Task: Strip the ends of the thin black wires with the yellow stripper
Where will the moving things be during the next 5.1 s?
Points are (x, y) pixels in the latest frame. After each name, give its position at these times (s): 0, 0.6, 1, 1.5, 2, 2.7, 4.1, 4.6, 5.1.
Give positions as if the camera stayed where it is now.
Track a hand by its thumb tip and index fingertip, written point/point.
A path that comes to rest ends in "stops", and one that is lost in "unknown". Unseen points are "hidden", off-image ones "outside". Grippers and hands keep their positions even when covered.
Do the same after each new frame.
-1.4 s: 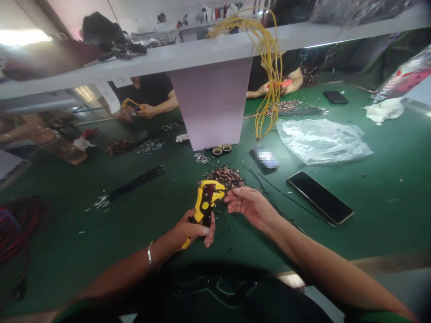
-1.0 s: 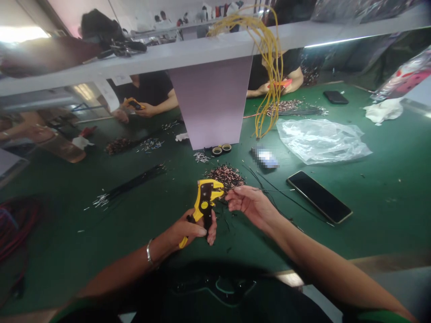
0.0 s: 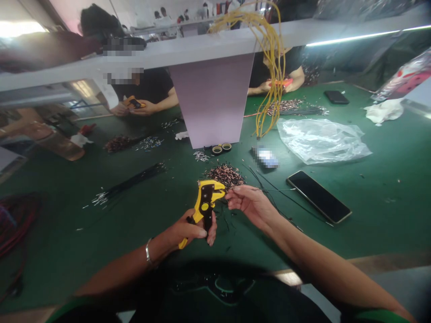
yellow and black wire stripper: (205, 205) (204, 204) (203, 205) (203, 202) (199, 198) (197, 191) (201, 197) (206, 202) (206, 202)
thin black wire: (244, 188) (244, 188) (244, 188) (243, 188) (247, 185) (266, 202) (296, 218) (286, 248) (271, 251)
left hand: (205, 237)/(215, 224) (208, 234)/(213, 226) (211, 229)/(211, 225) (211, 229)/(207, 227) (206, 227)/(208, 217) (209, 214)/(207, 209) (199, 230)/(214, 212) (206, 236)/(218, 217) (207, 236)/(217, 222)
right hand: (234, 189)/(231, 192) (233, 189)/(232, 193) (233, 190)/(231, 192) (233, 189)/(230, 191) (235, 186)/(233, 188) (221, 208)/(222, 211) (239, 197)/(234, 204) (230, 210)/(224, 216) (227, 215)/(219, 220)

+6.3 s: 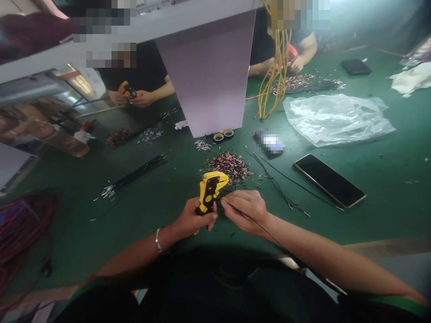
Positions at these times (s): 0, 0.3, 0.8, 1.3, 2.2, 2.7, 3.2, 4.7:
yellow and black wire stripper: (209, 193) (203, 188) (206, 192) (196, 183) (198, 188) (200, 191) (202, 191) (203, 194)
thin black wire: (276, 240) (276, 232) (277, 179) (274, 179) (254, 184) (250, 180) (256, 172) (253, 176)
left hand: (219, 215)/(215, 214) (215, 211)/(212, 208) (203, 224)/(217, 210) (195, 215)/(211, 201) (195, 220)/(213, 207) (198, 225)/(214, 210) (202, 225)/(217, 204) (207, 228)/(220, 206)
right hand: (225, 203)/(222, 212) (227, 199)/(222, 206) (236, 179)/(235, 186) (229, 185)/(231, 192) (221, 199)/(224, 203) (230, 191)/(233, 195) (241, 173)/(240, 177) (238, 174)/(235, 176)

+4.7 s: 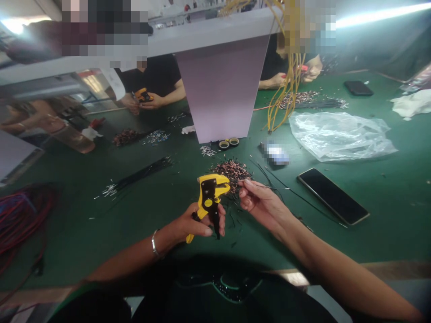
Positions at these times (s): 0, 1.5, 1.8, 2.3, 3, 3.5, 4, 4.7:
yellow and black wire stripper: (209, 200) (209, 198) (209, 198) (209, 198) (209, 199) (209, 200) (204, 192) (203, 182)
thin black wire: (260, 186) (261, 189) (260, 189) (261, 189) (261, 189) (263, 190) (261, 187) (271, 197)
left hand: (211, 235)/(224, 213) (213, 231)/(223, 212) (214, 231)/(224, 212) (215, 230)/(222, 215) (215, 227)/(220, 216) (218, 221)/(216, 218) (213, 219)/(213, 211) (214, 205)/(211, 198)
right hand: (245, 182)/(241, 185) (242, 184)/(239, 186) (241, 184)/(238, 187) (241, 185)/(237, 188) (240, 186)/(237, 188) (240, 185)/(236, 188) (243, 182)/(240, 185) (233, 198)/(232, 201)

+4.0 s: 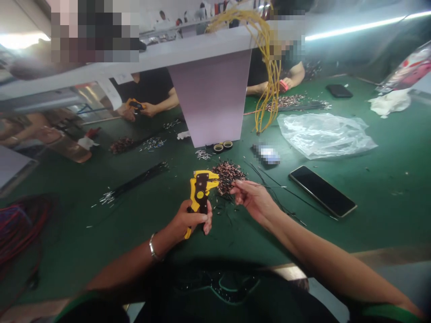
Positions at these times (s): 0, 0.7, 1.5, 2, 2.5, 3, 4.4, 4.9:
yellow and black wire stripper: (200, 193) (198, 184) (201, 188) (203, 192) (208, 196) (208, 197) (208, 197) (201, 189)
thin black wire: (253, 185) (262, 193) (277, 194) (272, 223) (256, 238) (256, 241) (264, 189) (251, 191)
left hand: (209, 218)/(209, 211) (210, 205)/(207, 199) (205, 216)/(214, 204) (207, 223)/(217, 207) (211, 226)/(221, 211) (213, 226)/(219, 214) (207, 230)/(219, 215) (201, 217)/(213, 204)
right hand: (236, 182)/(233, 185) (227, 197)/(226, 201) (241, 185)/(237, 186) (236, 199)/(227, 198) (229, 212)/(218, 209) (228, 216)/(217, 208) (236, 188)/(235, 190) (227, 197)/(227, 201)

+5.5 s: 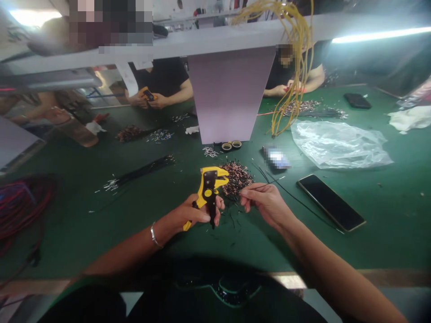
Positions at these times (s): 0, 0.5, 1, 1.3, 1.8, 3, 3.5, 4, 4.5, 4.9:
yellow and black wire stripper: (208, 190) (210, 194) (213, 197) (213, 197) (213, 197) (211, 196) (209, 197) (205, 193) (199, 179) (203, 182)
left hand: (208, 221)/(219, 207) (210, 227)/(223, 210) (213, 232)/(225, 214) (213, 231)/(224, 213) (213, 229)/(223, 213) (216, 225)/(222, 215) (219, 218)/(217, 215) (219, 217)/(215, 214) (210, 202)/(209, 195) (216, 205)/(213, 199)
right hand: (242, 192)/(244, 196) (252, 181)/(253, 187) (247, 183)/(246, 186) (246, 185)/(245, 189) (245, 186)/(244, 190) (243, 186)/(242, 190) (242, 186)/(242, 189) (243, 185)/(243, 189) (242, 189)/(244, 194) (234, 199)/(235, 203)

